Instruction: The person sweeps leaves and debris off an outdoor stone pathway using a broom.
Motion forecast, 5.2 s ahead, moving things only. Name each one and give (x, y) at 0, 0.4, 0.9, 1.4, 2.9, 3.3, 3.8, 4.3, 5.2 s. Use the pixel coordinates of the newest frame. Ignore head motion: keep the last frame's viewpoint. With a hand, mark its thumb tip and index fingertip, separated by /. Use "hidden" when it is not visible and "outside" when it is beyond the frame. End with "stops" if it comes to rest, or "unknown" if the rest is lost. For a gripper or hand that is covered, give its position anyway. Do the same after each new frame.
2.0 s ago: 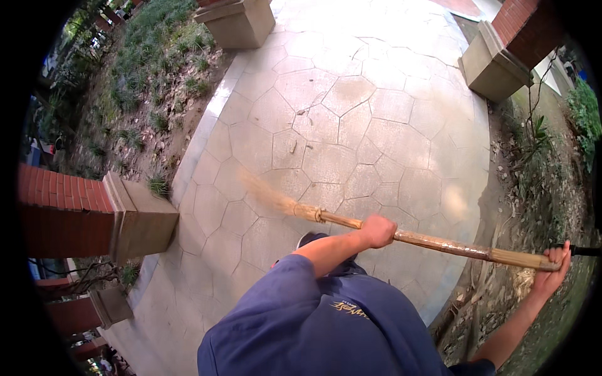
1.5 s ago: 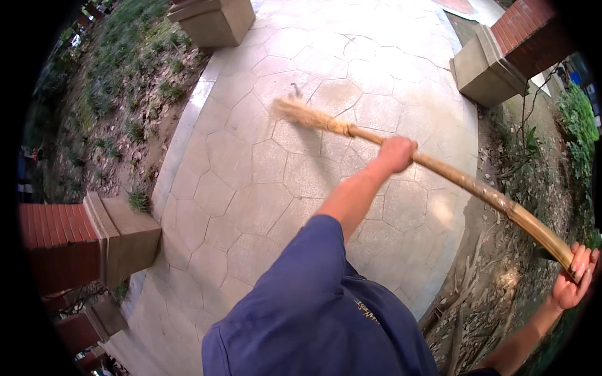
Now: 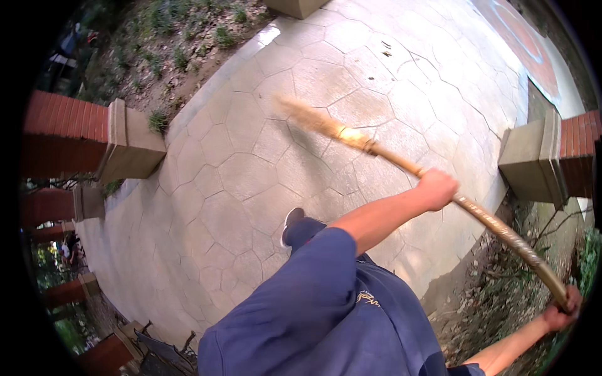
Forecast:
straw broom with bamboo handle: (414, 170) (348, 178) (388, 110) (295, 113) (356, 73) (372, 98) (400, 85) (317, 53) (328, 63)
left hand: (446, 196)/(444, 194) (336, 185)/(337, 180) (417, 140)/(417, 140) (280, 129)/(281, 128) (371, 104)/(372, 101) (366, 118)/(367, 111) (389, 100)/(389, 96) (309, 68)/(312, 69) (320, 73)/(323, 76)

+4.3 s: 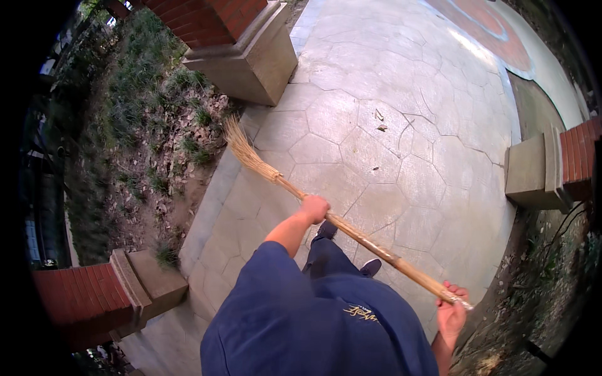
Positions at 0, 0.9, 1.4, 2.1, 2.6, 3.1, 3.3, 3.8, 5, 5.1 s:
straw broom with bamboo handle: (337, 222) (351, 226) (342, 219) (376, 225) (405, 213) (408, 190) (418, 206) (428, 215) (434, 249) (434, 251)
left hand: (322, 215)/(324, 212) (340, 226)/(342, 226) (333, 220)/(336, 219) (364, 221)/(366, 220) (393, 208)/(396, 206) (397, 192)/(399, 188) (406, 205)/(408, 201) (404, 208)/(405, 203) (396, 235)/(398, 228) (394, 236)/(396, 229)
right hand: (460, 302)/(459, 293) (480, 329)/(476, 322) (472, 313)/(467, 305) (496, 339)/(492, 331) (508, 360)/(512, 346) (506, 350)/(510, 343) (524, 360)/(531, 344) (547, 305)/(555, 292) (525, 321)/(530, 299) (524, 322)/(528, 302)

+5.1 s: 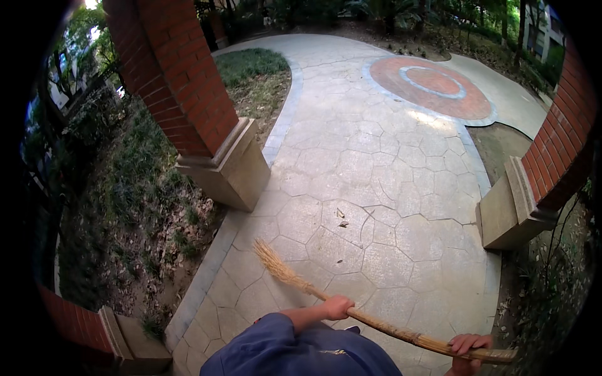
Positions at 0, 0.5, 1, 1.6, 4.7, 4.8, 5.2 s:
straw broom with bamboo handle: (369, 320) (368, 321) (370, 326) (371, 323) (474, 159) (472, 157) (451, 212)
left hand: (347, 315)/(348, 309) (345, 316)/(347, 311) (342, 316)/(344, 312) (344, 316)/(348, 308) (465, 173)/(465, 172) (463, 172)/(463, 169) (427, 239)/(425, 237)
right hand: (476, 365)/(477, 344) (471, 367)/(469, 350) (468, 365)/(466, 353) (471, 363)/(472, 351) (573, 140)/(577, 148) (573, 140)/(576, 147) (525, 155)/(526, 159)

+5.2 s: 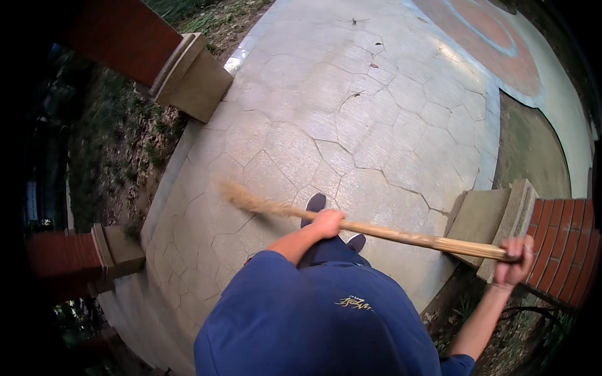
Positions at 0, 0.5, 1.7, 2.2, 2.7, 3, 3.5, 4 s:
straw broom with bamboo handle: (362, 228) (360, 134) (356, 64) (323, 50) (351, 57) (368, 32) (349, 28) outside
left hand: (340, 228)/(340, 223) (358, 146)/(360, 144) (359, 85)/(360, 85) (324, 78)/(330, 79) (343, 83)/(345, 83) (369, 66)/(370, 66) (347, 55)/(349, 55) (368, 28)/(370, 30)
right hand: (527, 247)/(526, 251) (568, 187)/(564, 203) (564, 63)/(567, 81) (453, 19)/(462, 36) (524, 85)/(522, 83) outside/(503, 10) (479, 23)/(484, 30) outside

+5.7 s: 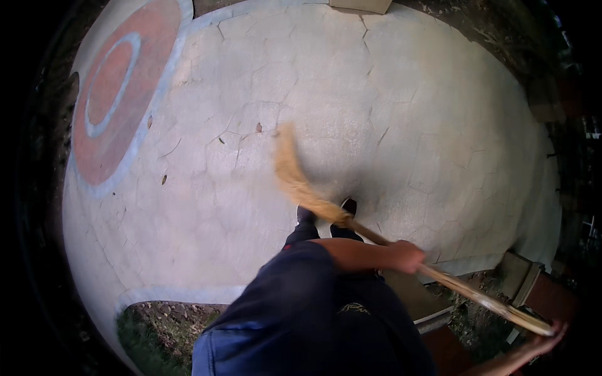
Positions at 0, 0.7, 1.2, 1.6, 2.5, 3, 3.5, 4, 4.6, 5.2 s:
straw broom with bamboo handle: (376, 239) (356, 229) (337, 246) (294, 243) (296, 194) (242, 144) (209, 156) (315, 76) (190, 109) (236, 48)
left hand: (410, 266)/(410, 262) (376, 247)/(377, 242) (334, 238)/(335, 235) (284, 237)/(287, 233) (290, 190)/(292, 187) (259, 150)/(262, 148) (211, 166)/(214, 165) (321, 91)/(324, 91) (206, 136)/(208, 134) (245, 62)/(246, 61)

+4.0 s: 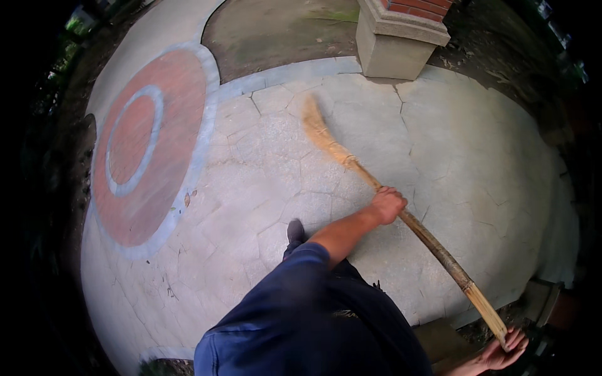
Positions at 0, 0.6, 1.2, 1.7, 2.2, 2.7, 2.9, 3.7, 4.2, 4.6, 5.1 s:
straw broom with bamboo handle: (403, 213) (271, 236) (313, 169) (269, 157) (271, 119) (203, 156) (198, 178) (193, 143) (162, 135) (154, 170) (159, 167)
left hand: (394, 210)/(397, 209) (276, 245)/(276, 243) (314, 174)/(314, 172) (275, 177)/(276, 176) (275, 132)/(276, 132) (224, 175)/(226, 175) (213, 199)/(215, 200) (211, 165)/(213, 164) (181, 151)/(183, 148) (174, 191)/(177, 191) (174, 189)/(176, 190)
right hand: (524, 346)/(518, 346) (453, 243)/(449, 248) (525, 231)/(518, 240) (432, 117)/(433, 132) (443, 88)/(441, 98) (277, 40)/(285, 49) (264, 60)/(270, 67) (253, 28)/(257, 34) (196, 32)/(201, 38) (170, 74)/(173, 78) (195, 68)/(199, 71)

